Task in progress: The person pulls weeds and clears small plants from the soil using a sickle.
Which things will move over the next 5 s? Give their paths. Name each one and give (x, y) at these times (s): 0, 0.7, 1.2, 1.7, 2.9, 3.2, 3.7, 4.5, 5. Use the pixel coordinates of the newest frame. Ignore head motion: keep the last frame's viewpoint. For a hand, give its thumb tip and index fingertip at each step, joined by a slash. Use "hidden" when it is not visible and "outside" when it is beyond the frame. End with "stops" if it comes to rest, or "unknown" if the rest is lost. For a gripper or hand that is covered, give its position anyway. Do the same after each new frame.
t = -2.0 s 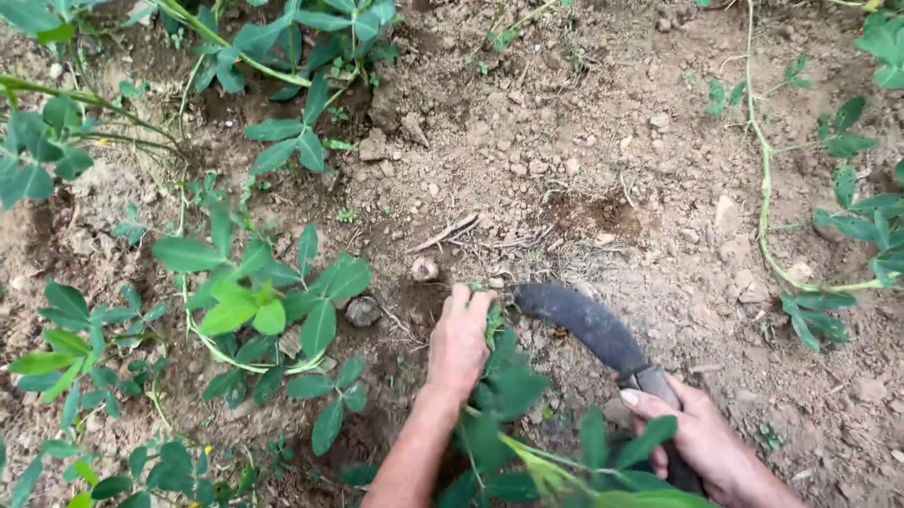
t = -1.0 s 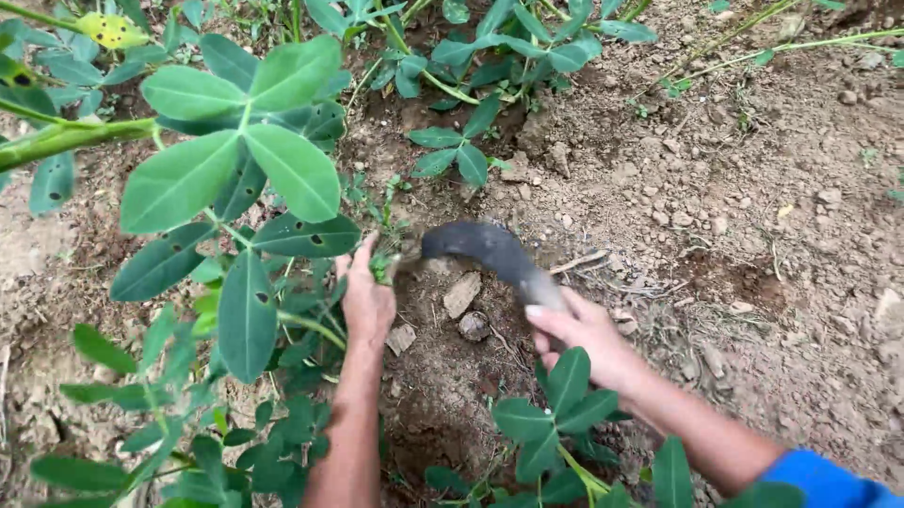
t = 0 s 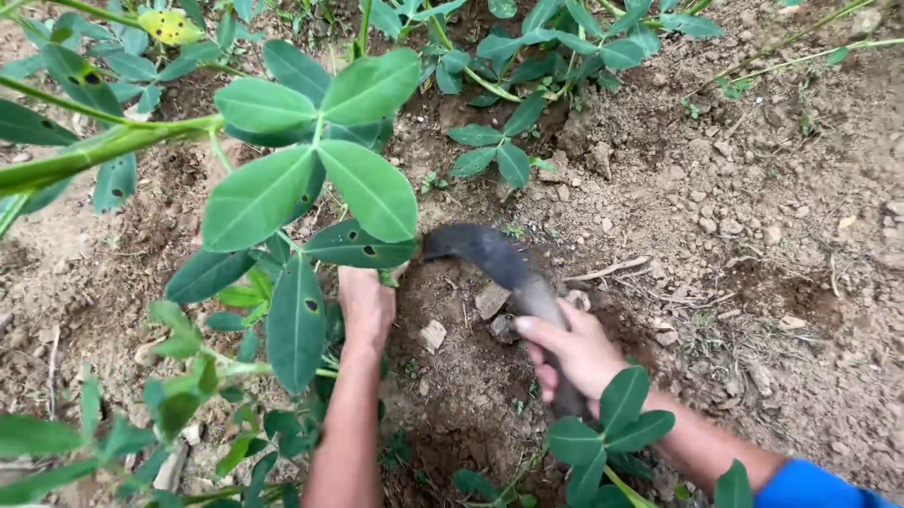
curved sickle with wooden handle: (520, 279) (508, 239) (482, 272) (554, 280) (629, 258) (590, 233) (602, 276) (608, 273) (627, 305)
bunch of small green weeds: (387, 277) hidden hidden hidden (396, 214) (471, 192) (399, 205) (408, 210) (525, 251)
left hand: (376, 265)/(372, 239) (392, 232)/(391, 232) (369, 250)/(375, 242) (383, 197)/(381, 178) (405, 213)/(399, 206) (455, 204)/(466, 175) (402, 219)/(402, 208) (412, 206)/(411, 212) (498, 249)/(513, 233)
right hand: (528, 330)/(540, 337) (517, 276)/(525, 280) (502, 338)/(508, 282) (561, 339)/(569, 338) (623, 338)/(627, 320) (586, 289)/(590, 284) (617, 354)/(624, 311) (625, 346)/(629, 323) (638, 348)/(638, 351)

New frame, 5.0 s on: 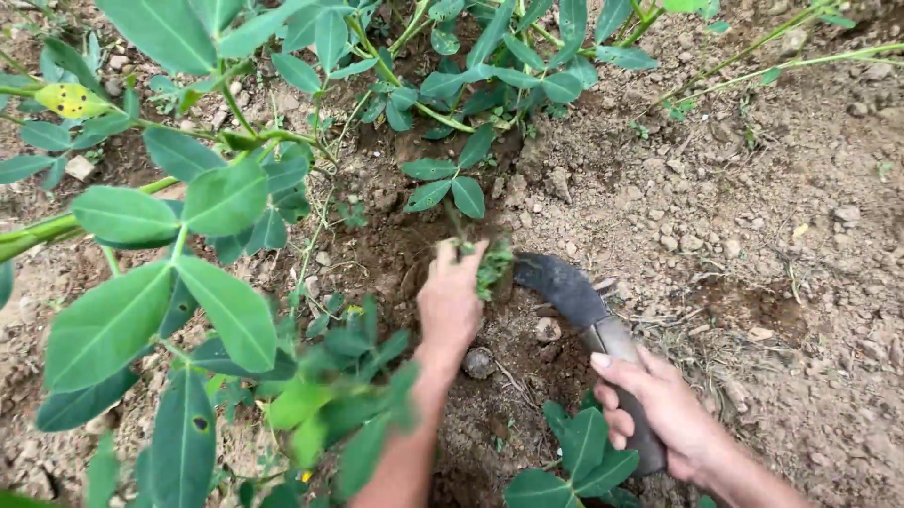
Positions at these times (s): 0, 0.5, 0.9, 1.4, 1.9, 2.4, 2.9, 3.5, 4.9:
curved sickle with wooden handle: (592, 316) (654, 314) (535, 296) (436, 240) (706, 309) (522, 249) (639, 279) (526, 220) outside
bunch of small green weeds: (490, 268) (360, 286) (409, 304) (404, 298) (399, 292) (440, 256) (428, 268) hidden hidden
left hand: (463, 269)/(477, 251) (362, 306)/(361, 288) (436, 300)/(370, 278) (357, 236)/(343, 231) (413, 301)/(398, 281) (451, 260)/(428, 252) (444, 269)/(444, 260) (497, 205)/(502, 214) unknown
right hand: (605, 360)/(607, 362) (678, 393)/(665, 367) (533, 305)/(536, 303) (439, 281)/(451, 278) (736, 386)/(716, 361) (510, 282)/(520, 277) (645, 345)/(647, 301) (542, 276)/(561, 241) outside

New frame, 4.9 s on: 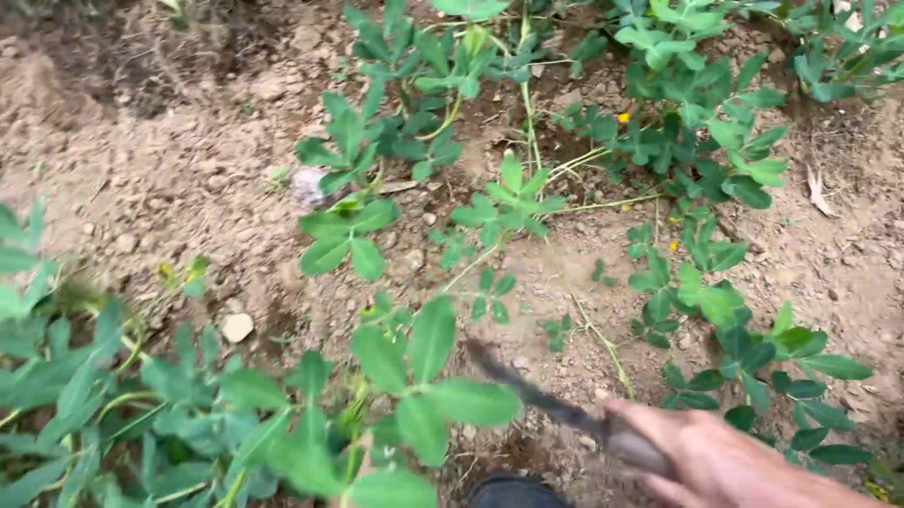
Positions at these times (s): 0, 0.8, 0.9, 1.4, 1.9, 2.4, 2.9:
curved sickle with wooden handle: (582, 421) (515, 352) (527, 338) (620, 420) (522, 399) (599, 323) (490, 320)
bunch of small green weeds: hidden (383, 283) (380, 287) (405, 298) (434, 310) (489, 275) (355, 252)
right hand: (648, 484)/(596, 417) (553, 393)/(540, 331) (555, 384)/(546, 323) (661, 479)/(647, 400) (572, 427)/(549, 383) (606, 376)/(602, 331) (542, 359)/(513, 305)

